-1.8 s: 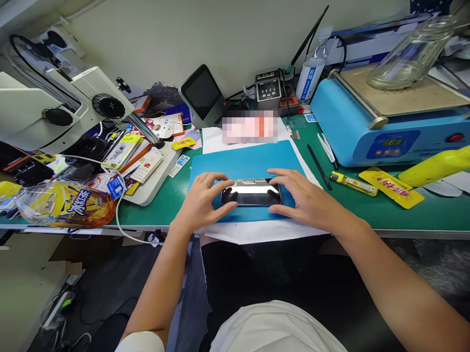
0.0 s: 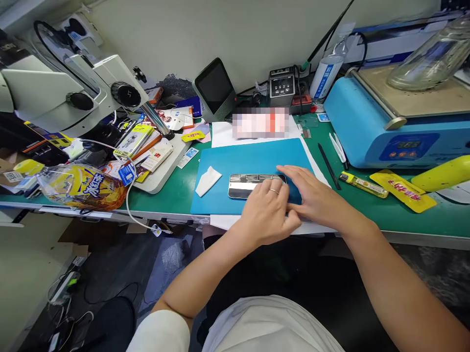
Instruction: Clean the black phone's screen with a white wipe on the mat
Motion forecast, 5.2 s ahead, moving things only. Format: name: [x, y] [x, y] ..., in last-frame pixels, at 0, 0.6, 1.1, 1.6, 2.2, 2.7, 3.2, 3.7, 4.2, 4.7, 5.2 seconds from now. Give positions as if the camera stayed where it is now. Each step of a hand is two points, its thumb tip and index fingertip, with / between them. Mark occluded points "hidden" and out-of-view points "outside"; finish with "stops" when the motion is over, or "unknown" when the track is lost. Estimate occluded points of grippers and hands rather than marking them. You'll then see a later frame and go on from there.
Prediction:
white wipe: [208, 181] [208, 181] [213, 173] [210, 179] [245, 189] [243, 188] [234, 191] [230, 189] [230, 180] [236, 176] [243, 177]
left hand: [290, 207]/[284, 197] [279, 202]/[276, 193] [222, 189]/[227, 182] [208, 183]/[212, 184] [235, 189]/[244, 194] [230, 190]/[241, 189] [251, 217]/[246, 191] [251, 209]/[242, 188] [252, 194]/[244, 187] [251, 186]/[252, 184] [251, 191]/[257, 181]

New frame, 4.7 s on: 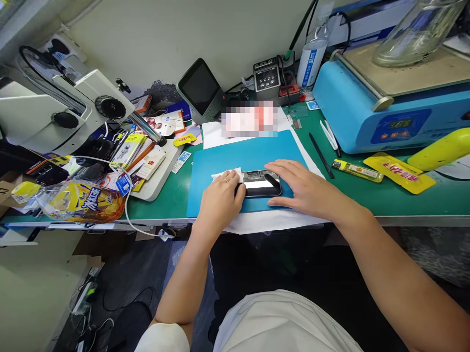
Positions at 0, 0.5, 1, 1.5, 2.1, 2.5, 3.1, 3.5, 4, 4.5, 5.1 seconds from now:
white wipe: [228, 175] [235, 176] [252, 174] [248, 187] [251, 187] [262, 175] [261, 174] [260, 181] [251, 185] [228, 187] [252, 176]
left hand: [243, 184]/[245, 182] [244, 188]/[250, 178] [264, 189]/[268, 176] [258, 207]/[263, 190] [258, 206]/[265, 189] [272, 191]/[278, 178] [272, 190]/[277, 181] [273, 198]/[273, 188] [263, 209]/[262, 188] [249, 205]/[239, 184] [272, 198]/[266, 180]
right hand: [267, 202]/[262, 167] [267, 203]/[264, 162] [267, 201]/[264, 162] [267, 206]/[264, 161] [267, 209]/[264, 157] [267, 204]/[266, 157] [267, 205]/[265, 157] [268, 207]/[264, 157] [268, 209]/[264, 159] [268, 210]/[263, 159] [268, 210]/[266, 156]

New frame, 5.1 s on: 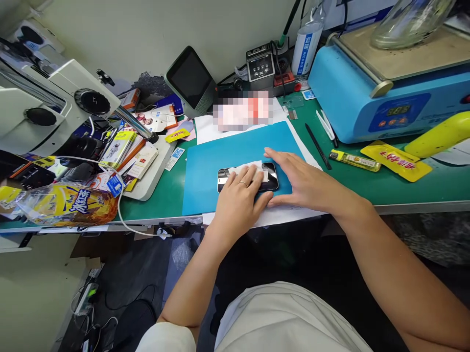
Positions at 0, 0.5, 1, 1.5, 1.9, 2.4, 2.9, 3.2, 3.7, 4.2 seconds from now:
white wipe: [248, 170] [253, 173] [252, 178] [258, 175] [258, 175] [220, 177] [200, 172] stops
clear glass screen protector: [248, 178] [248, 178] [248, 178] [248, 178] [248, 178] [248, 178] [248, 178] [248, 178] [239, 178] [238, 180]
left hand: [269, 192]/[263, 173] [268, 184]/[270, 172] [256, 189]/[260, 175] [263, 186]/[267, 174] [266, 186]/[269, 173] [216, 179]/[221, 177] [221, 189]/[216, 171] [223, 189]/[219, 170] stops
right hand: [265, 204]/[262, 149] [265, 205]/[261, 151] [265, 205]/[261, 151] [266, 205]/[261, 151] [265, 203]/[262, 150] [265, 200]/[262, 151] [239, 191]/[237, 167] [213, 190]/[216, 174] [211, 195]/[220, 175] [213, 202]/[220, 175]

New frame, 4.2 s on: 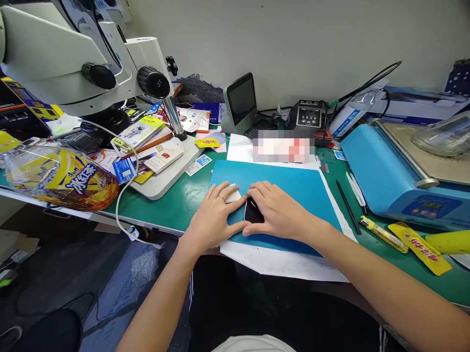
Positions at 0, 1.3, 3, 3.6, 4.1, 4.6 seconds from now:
white wipe: [233, 196] hidden [237, 195] [242, 191] [239, 199] [310, 280]
clear glass screen protector: [255, 210] [254, 204] [277, 191] stops
left hand: [247, 221]/[247, 197] [253, 220]/[256, 190] [233, 192]/[235, 195] [235, 192]/[235, 197] [247, 194]/[235, 175] [312, 261]/[298, 228]

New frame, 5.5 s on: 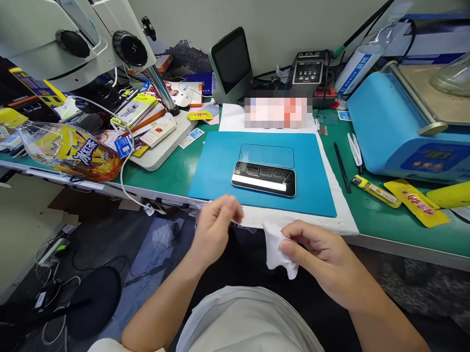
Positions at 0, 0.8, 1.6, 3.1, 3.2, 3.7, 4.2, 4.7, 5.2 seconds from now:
white wipe: [280, 249] [292, 269] [234, 226] [268, 173] [281, 180] [283, 181] [280, 181] [275, 186] [275, 187]
left hand: [245, 201]/[251, 219] [285, 255]/[280, 250] [233, 206]/[229, 216] [304, 212]/[281, 172] [318, 225]/[295, 180] [313, 219]/[295, 180] [312, 215]/[297, 184] [313, 221]/[296, 188] [313, 224]/[294, 188]
right hand: [279, 241]/[281, 252] [288, 246]/[280, 253] [282, 235]/[278, 251] [312, 170]/[305, 169] [313, 171]/[306, 171] [312, 174]/[305, 174] stops

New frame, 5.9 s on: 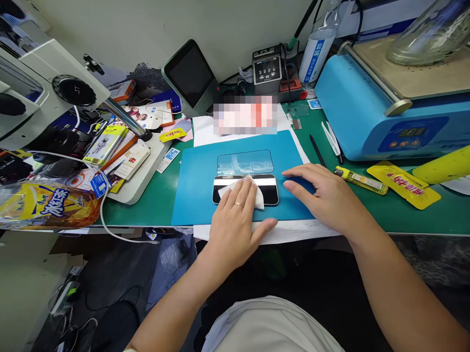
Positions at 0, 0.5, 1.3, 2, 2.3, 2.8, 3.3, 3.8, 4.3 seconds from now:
white wipe: [242, 190] [242, 190] [258, 196] [256, 199] [259, 191] [258, 191] [261, 195] [273, 191] [269, 193]
left hand: [275, 220]/[258, 185] [277, 219]/[256, 184] [297, 233]/[273, 189] [294, 232]/[273, 193] [288, 215]/[271, 183] [283, 211]/[269, 183] [285, 216]/[273, 187] [295, 205]/[280, 178] [305, 221]/[281, 185]

